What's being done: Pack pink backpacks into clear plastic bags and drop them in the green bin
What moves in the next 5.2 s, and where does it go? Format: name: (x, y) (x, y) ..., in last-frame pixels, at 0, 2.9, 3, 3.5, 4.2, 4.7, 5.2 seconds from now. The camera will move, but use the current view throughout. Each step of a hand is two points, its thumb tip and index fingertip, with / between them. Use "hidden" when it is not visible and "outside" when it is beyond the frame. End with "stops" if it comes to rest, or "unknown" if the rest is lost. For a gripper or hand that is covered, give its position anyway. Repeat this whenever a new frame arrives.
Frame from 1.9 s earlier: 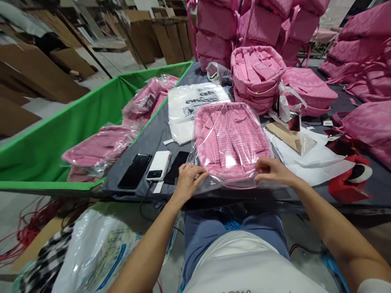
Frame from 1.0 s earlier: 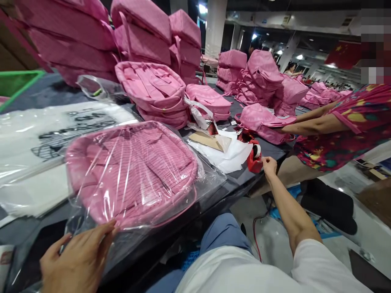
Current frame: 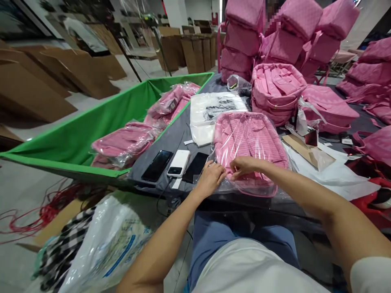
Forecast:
pink backpack wrapped in clear plastic: (249, 148) (113, 143) stops
pink backpack: (278, 82) (278, 81) (280, 85) (262, 183) (254, 179) (246, 155) (242, 157)
left hand: (225, 173)/(225, 174) (228, 176)/(232, 166) (228, 176)/(231, 165) (231, 168)/(225, 160) (258, 167)/(255, 149) (248, 166)/(252, 148) (249, 163)/(252, 145)
right hand: (230, 179)/(235, 171) (280, 97)/(277, 97) (282, 99)/(280, 99) (261, 224)/(254, 222) (255, 143)/(251, 141) (220, 135)/(222, 133) (231, 105)/(230, 108)

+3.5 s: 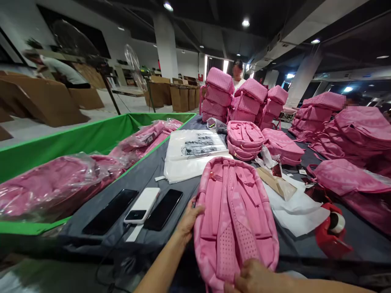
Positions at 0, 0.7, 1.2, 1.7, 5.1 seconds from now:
pink backpack: (235, 220) (227, 214) (217, 186) (214, 188) (231, 236)
clear plastic bag: (195, 145) (195, 145) (195, 145) (196, 145) (229, 188)
left hand: (205, 206)/(200, 197) (234, 202)/(230, 183) (224, 202)/(227, 182) (225, 198)/(226, 179) (183, 205)/(182, 215)
right hand: (236, 277)/(229, 276) (230, 177)/(227, 175) (197, 169)/(199, 167) (209, 142)/(208, 145) (277, 223)/(271, 212)

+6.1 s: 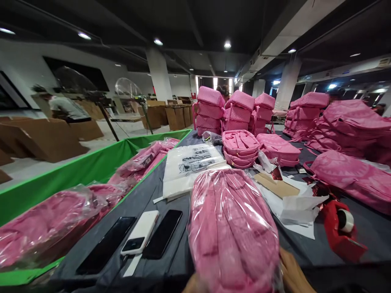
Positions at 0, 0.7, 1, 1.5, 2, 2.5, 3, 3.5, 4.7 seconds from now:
pink backpack: (231, 228) (226, 207) stops
clear plastic bag: (231, 226) (226, 225) (227, 224) (222, 227) (224, 222) (225, 222) (241, 219) (226, 222) (223, 226)
white tissue paper piece: hidden (274, 283) (267, 281) (274, 269) outside outside (275, 260) (268, 221) (265, 219)
right hand: (272, 255)/(266, 248) (293, 279)/outside (266, 286)/(267, 257) outside/(279, 278) (290, 292)/outside outside/(298, 290) (299, 224)/(289, 219) (307, 263)/(306, 262) (241, 267)/(236, 269)

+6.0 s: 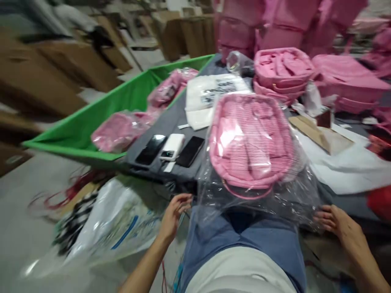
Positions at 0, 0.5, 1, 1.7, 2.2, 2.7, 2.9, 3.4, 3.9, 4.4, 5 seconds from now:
pink backpack: (252, 140) (252, 140) (252, 140) (252, 140) (252, 140) (250, 142) (249, 142) (247, 142) (241, 139) (244, 138) (246, 138)
clear plastic bag: (254, 159) (253, 158) (252, 158) (247, 157) (249, 150) (250, 151) (249, 150) (249, 148) (242, 143) (244, 143) (245, 144)
left hand: (185, 202)/(188, 200) (209, 191)/(207, 197) (196, 193)/(192, 184) (187, 197)/(191, 196) (211, 182)/(206, 172) (236, 183)/(232, 185) (235, 177)/(231, 182) (239, 174)/(230, 182) (240, 179)/(231, 183) (241, 179)/(231, 182) (236, 174)/(231, 181)

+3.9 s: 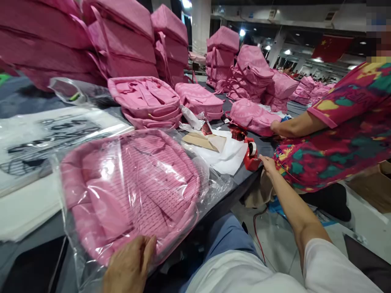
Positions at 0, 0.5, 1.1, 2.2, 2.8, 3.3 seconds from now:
pink backpack: (131, 195) (137, 190) (142, 186) (150, 184) (133, 192) (139, 195)
clear plastic bag: (136, 199) (140, 196) (142, 196) (156, 189) (139, 196) (145, 199)
left hand: (156, 240)/(150, 251) (157, 238)/(150, 249) (153, 233)/(151, 246) (118, 259)/(122, 262) (113, 267)/(119, 268) (119, 264)/(121, 267)
right hand: (258, 152)/(259, 159) (257, 158)/(262, 166) (179, 218)/(187, 209) (225, 170)/(231, 171) (255, 152)/(257, 157) (237, 164)/(243, 171)

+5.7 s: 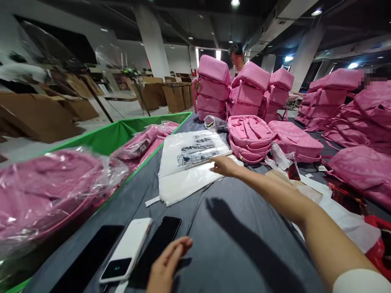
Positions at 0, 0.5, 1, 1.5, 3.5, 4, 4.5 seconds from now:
pink backpack: (250, 132) (248, 131) (263, 185) (249, 288) (223, 221) (219, 221) (229, 231)
right hand: (212, 170)/(209, 164) (243, 142)/(247, 141) (268, 186)/(284, 193) (239, 279)/(232, 267) (194, 171)/(199, 171) (198, 161)/(204, 164) (205, 139)/(214, 145)

